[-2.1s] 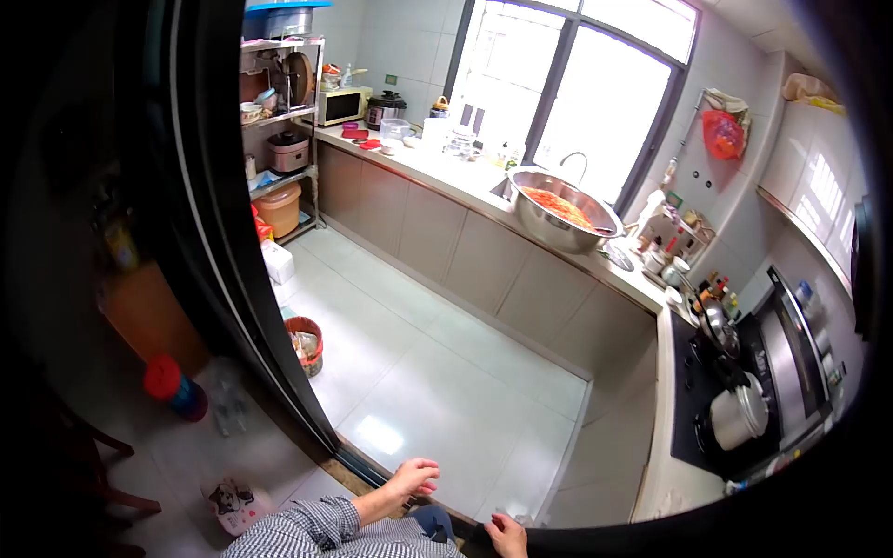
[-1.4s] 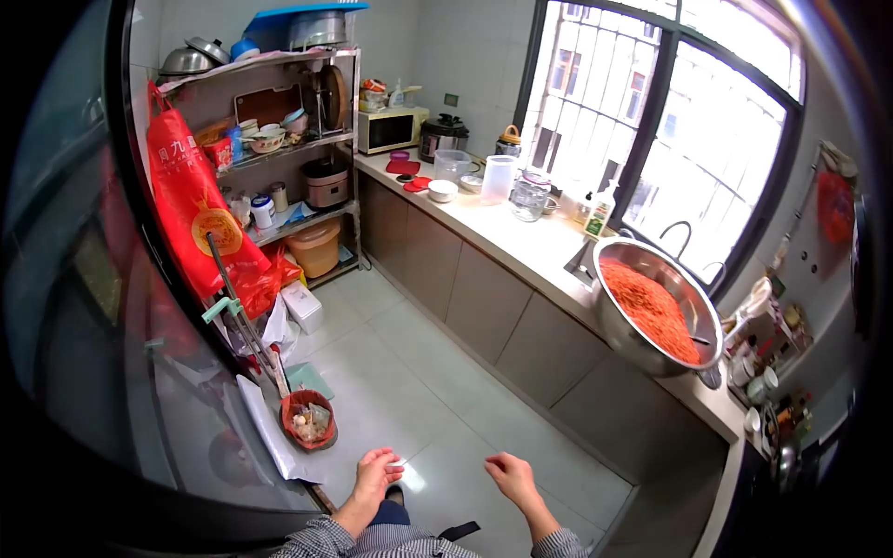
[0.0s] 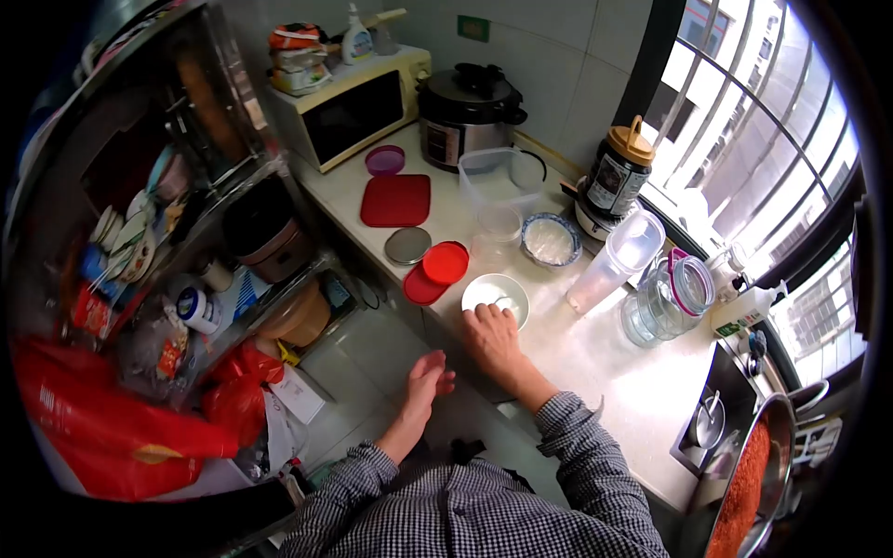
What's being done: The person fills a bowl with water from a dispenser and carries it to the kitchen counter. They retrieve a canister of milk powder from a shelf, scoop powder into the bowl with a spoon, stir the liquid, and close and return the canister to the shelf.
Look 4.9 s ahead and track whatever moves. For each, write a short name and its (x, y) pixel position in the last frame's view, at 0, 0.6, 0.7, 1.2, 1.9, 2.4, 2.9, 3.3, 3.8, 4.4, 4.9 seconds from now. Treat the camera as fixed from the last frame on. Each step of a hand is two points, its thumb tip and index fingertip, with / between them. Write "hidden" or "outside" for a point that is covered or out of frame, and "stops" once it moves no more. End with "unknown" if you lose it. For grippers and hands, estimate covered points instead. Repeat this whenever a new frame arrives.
white bowl: (495, 300) (495, 305) (497, 305) (497, 306) (455, 272) (359, 205) (342, 183) stops
metal spoon: (497, 301) (499, 289) (507, 283) (508, 304) (471, 274) (364, 183) stops
round metal lid: (407, 246) (407, 246) (407, 246) (407, 246) (407, 246) (407, 246) (407, 246) (407, 246) (407, 246) (414, 232) (416, 217)
round bright red lid: (445, 262) (445, 262) (445, 262) (445, 262) (445, 262) (445, 262) (445, 262) (455, 257) (450, 268) (523, 313) (517, 311)
left hand: (440, 363)/(439, 352) (472, 300)/(469, 290) (473, 300)/(471, 291) (477, 297)/(475, 290) (428, 263)/(428, 263) (335, 201)/(343, 209) (324, 181)/(330, 188) (330, 179)/(334, 188) (376, 240)/(380, 216) (402, 244)/(408, 227) (409, 233)/(413, 218)
right hand: (469, 329)/(470, 320) (521, 300)/(523, 299) (530, 297)/(531, 295) (533, 316)/(531, 316) (496, 278)/(494, 276) (425, 206)/(429, 206) (439, 214)/(441, 204) (415, 223)/(421, 211) (430, 275)/(435, 262) (506, 325)/(507, 318) (452, 303)/(450, 294)

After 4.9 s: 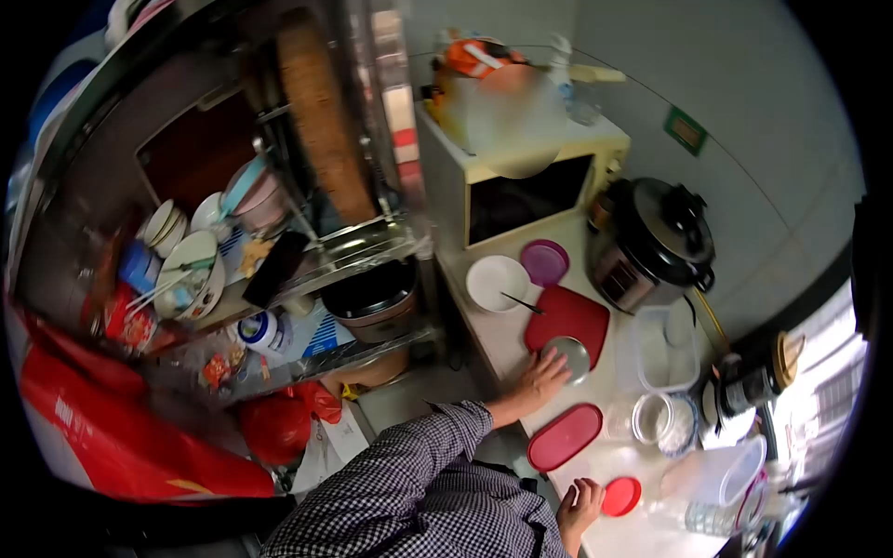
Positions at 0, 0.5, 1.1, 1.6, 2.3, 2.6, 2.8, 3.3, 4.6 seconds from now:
round metal lid: (565, 360) (563, 361) (563, 361) (563, 361) (563, 361) (563, 361) (563, 361) (563, 361) (563, 396)
black smartphone: (276, 269) (276, 269) (286, 250) (286, 253) (277, 270) (277, 270) (277, 270) (277, 270) hidden
left hand: (556, 386)/(567, 370) (315, 279)/(299, 262) (290, 268)/(264, 252) (295, 265)/(264, 259) (535, 386)/(520, 367) (525, 381)/(513, 364) (517, 376)/(507, 358) (525, 348)/(517, 337) (561, 396)/(563, 393)
right hand: (575, 491)/(578, 483) (518, 433)/(518, 425) (544, 450)/(541, 446) (562, 461)/(563, 456) (572, 468)/(571, 465) (568, 464)/(568, 460) (561, 461)/(563, 457) (540, 461)/(559, 447) (541, 480)/(549, 474)

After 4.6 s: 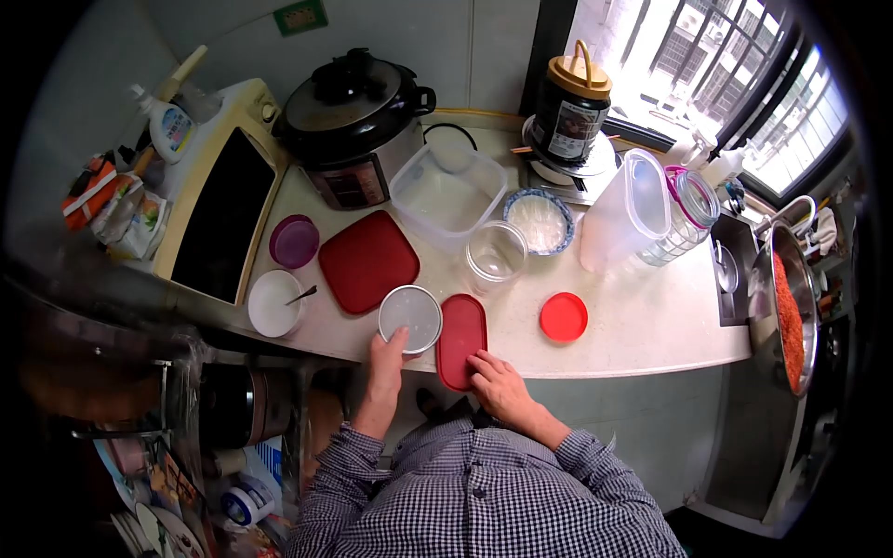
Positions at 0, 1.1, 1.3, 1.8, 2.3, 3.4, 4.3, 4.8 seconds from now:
round metal lid: (410, 318) (644, 442) (684, 486) (691, 547) (720, 557) hidden hidden hidden
left hand: (403, 327)/(405, 318) (645, 445)/(648, 434) (671, 486)/(675, 471) (696, 543)/(697, 538) (732, 547)/(732, 546) unknown
right hand: (477, 390)/(476, 380) (658, 459)/(654, 458) (688, 505)/(683, 502) outside outside unknown

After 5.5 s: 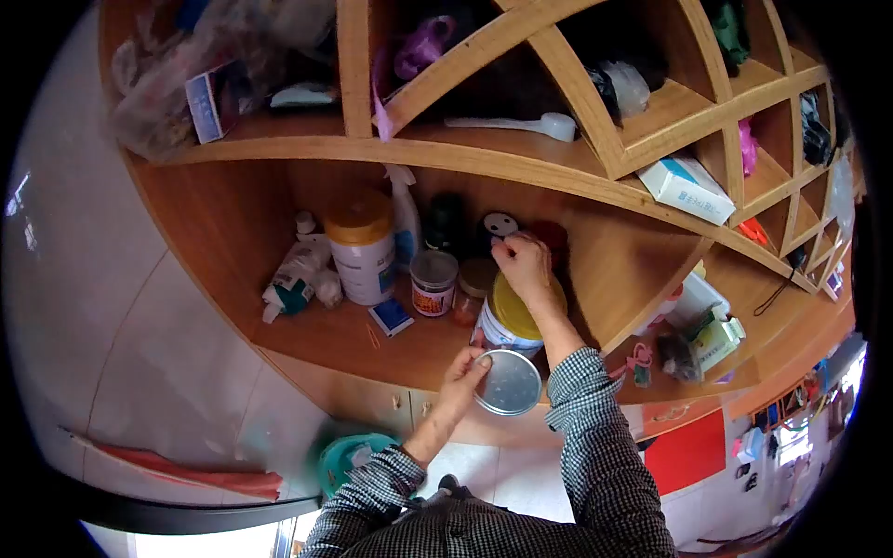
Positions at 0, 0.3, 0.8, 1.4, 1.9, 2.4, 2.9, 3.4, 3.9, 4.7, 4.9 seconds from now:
round metal lid: (507, 382) (473, 316) (516, 283) hidden hidden hidden hidden hidden hidden hidden hidden
milk powder canister: (511, 321) (511, 321) (511, 321) (511, 321) (511, 321) (511, 321) (512, 334) (517, 342) (500, 365) hidden hidden
yellow plastic canister lid: (525, 303) (583, 318) (561, 324) (548, 304) (527, 310) (521, 309) (517, 310) (520, 316) (521, 318) hidden hidden
left hand: (483, 355)/(485, 358) (449, 294)/(449, 290) (511, 286)/(500, 265) (538, 335)/(546, 306) (499, 300)/(494, 301) (483, 295)/(479, 294) (477, 283)/(479, 280) (482, 292)/(485, 287) (422, 421)/(417, 412) outside outside
right hand: (500, 237)/(510, 246) (568, 259)/(589, 277) (564, 244)/(570, 267) (560, 219)/(555, 242) (514, 236)/(519, 250) (482, 250)/(495, 259) (477, 265)/(484, 271) (479, 266)/(482, 268) (495, 244)/(500, 240) outside outside

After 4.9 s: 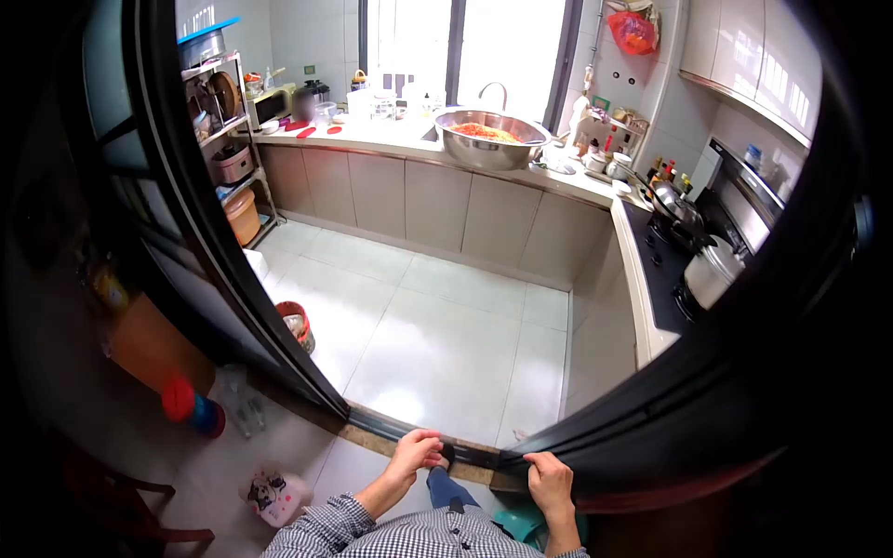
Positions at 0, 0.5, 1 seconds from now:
left hand: (436, 440)/(437, 437) (447, 310)/(448, 313) (392, 208)/(393, 209)
right hand: (536, 465)/(529, 459) (522, 325)/(516, 322) (455, 196)/(453, 195)

